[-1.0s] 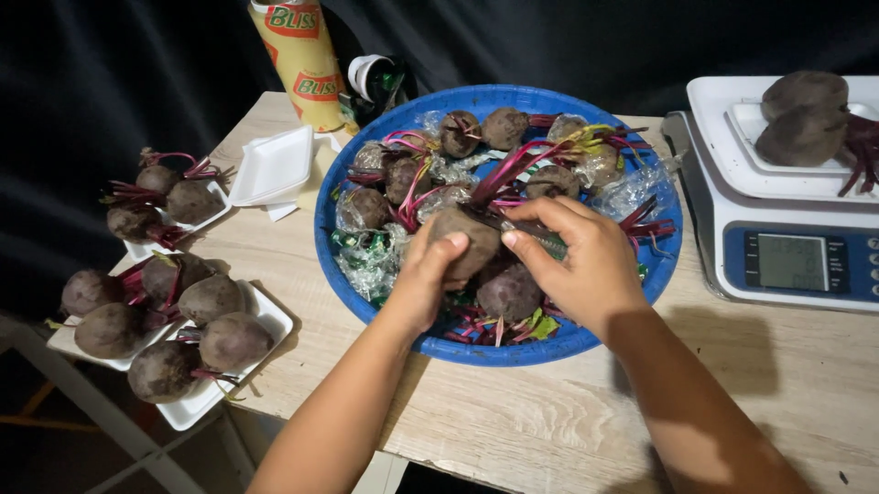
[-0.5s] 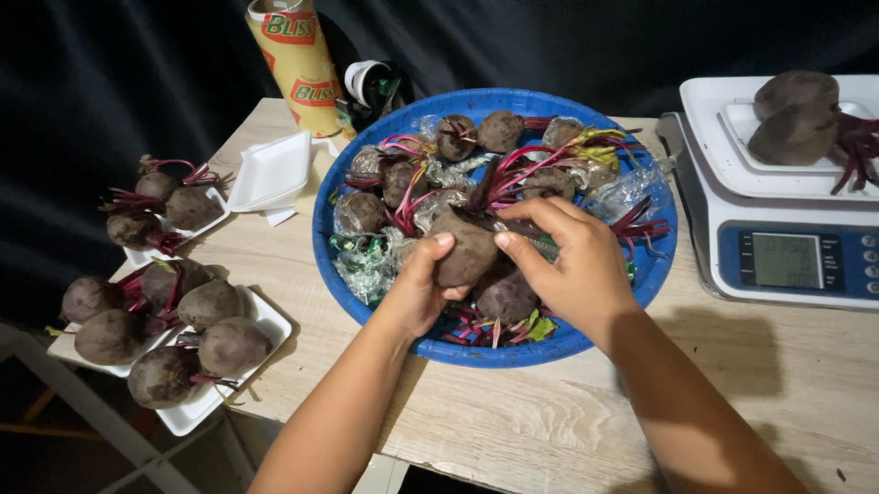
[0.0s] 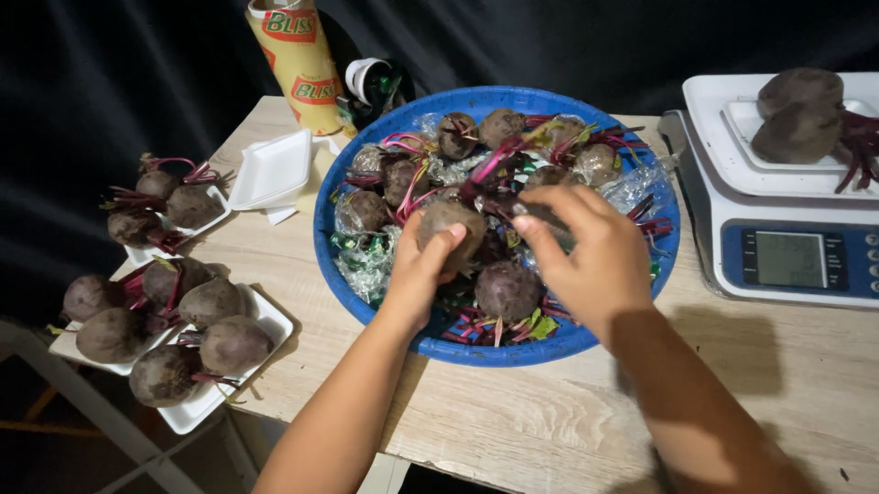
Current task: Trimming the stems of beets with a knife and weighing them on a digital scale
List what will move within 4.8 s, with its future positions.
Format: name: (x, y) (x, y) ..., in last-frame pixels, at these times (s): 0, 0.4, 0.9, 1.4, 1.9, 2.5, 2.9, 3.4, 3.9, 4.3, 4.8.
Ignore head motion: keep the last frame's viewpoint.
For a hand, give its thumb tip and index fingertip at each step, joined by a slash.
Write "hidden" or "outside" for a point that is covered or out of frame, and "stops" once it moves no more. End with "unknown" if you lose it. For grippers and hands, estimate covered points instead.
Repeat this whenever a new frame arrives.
small knife with green handle: (529, 215) (543, 194) (545, 208) (539, 217) (528, 213) (527, 219) (546, 213) (558, 229) (557, 229) (549, 225) (549, 205)
left hand: (461, 226)/(452, 216) (445, 222)/(450, 219) (454, 227)/(444, 210) (461, 233)/(440, 210) (467, 242)/(457, 214) (482, 242)/(434, 197) (472, 235)/(444, 195) (478, 241)/(434, 191) (486, 244)/(434, 189) (490, 247)/(438, 187) (459, 229)/(431, 187)
right hand: (527, 223)/(522, 202) (567, 193)/(547, 191) (546, 203)/(530, 203) (528, 214)/(516, 211) (534, 216)/(513, 220) (540, 217)/(524, 213) (541, 218)/(528, 204) (538, 224)/(531, 211) (541, 231)/(539, 214) (549, 239)/(551, 223) (551, 214)/(544, 199)

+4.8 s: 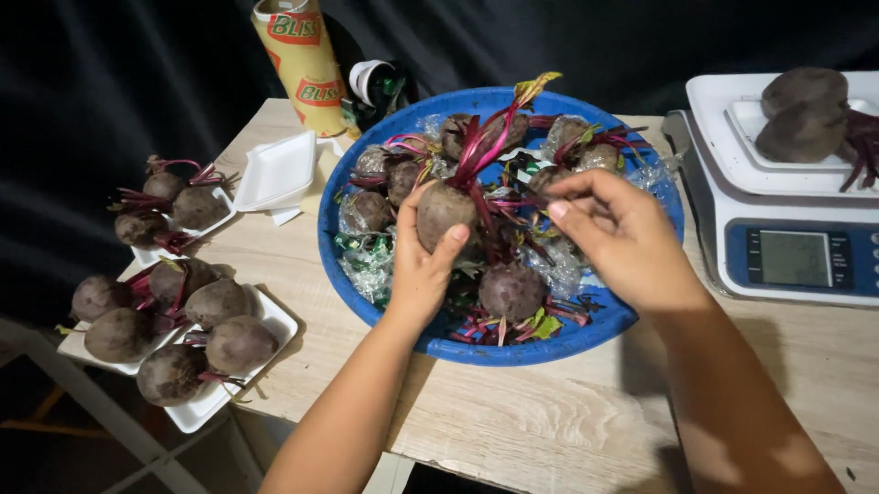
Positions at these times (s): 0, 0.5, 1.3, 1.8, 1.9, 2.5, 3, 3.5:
beet with long pink stems and yellow leaves: (448, 217) (464, 227) (422, 222) (474, 228) (501, 239) outside outside outside
small knife with green handle: (552, 204) (545, 230) (581, 248) (606, 277) stops
left hand: (462, 228)/(434, 187) (478, 234)/(453, 191) (377, 202)/(456, 206) (431, 245)/(466, 211) (452, 275)/(494, 219) (478, 297)/(488, 237) (791, 228)/(785, 173) (806, 164)/(786, 105)
right hand: (554, 212)/(547, 198) (511, 241)/(514, 238) (567, 265)/(576, 243) (481, 263)/(501, 203) (485, 269)/(514, 201) outside outside outside

